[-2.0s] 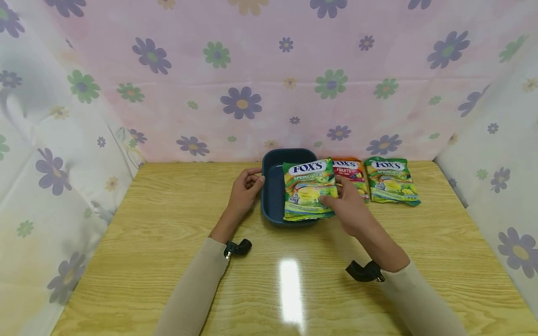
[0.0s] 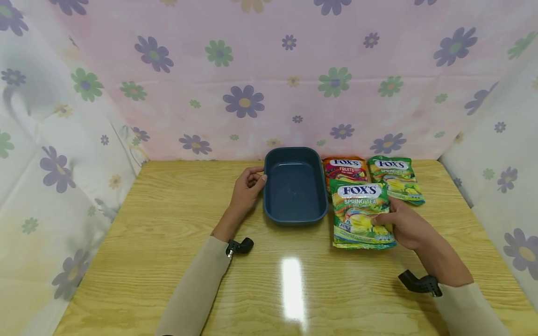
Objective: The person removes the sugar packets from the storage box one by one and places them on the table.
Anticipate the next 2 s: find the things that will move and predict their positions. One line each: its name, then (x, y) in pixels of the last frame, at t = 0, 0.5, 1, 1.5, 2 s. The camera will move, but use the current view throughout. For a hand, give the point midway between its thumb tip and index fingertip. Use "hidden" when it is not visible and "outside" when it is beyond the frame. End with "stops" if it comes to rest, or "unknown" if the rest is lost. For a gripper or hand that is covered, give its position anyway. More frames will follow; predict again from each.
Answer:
green Fox's candy packet: (362, 215) (360, 224) (357, 229) stops
right hand: (363, 206) (358, 214) (356, 216) (360, 223) (370, 225)

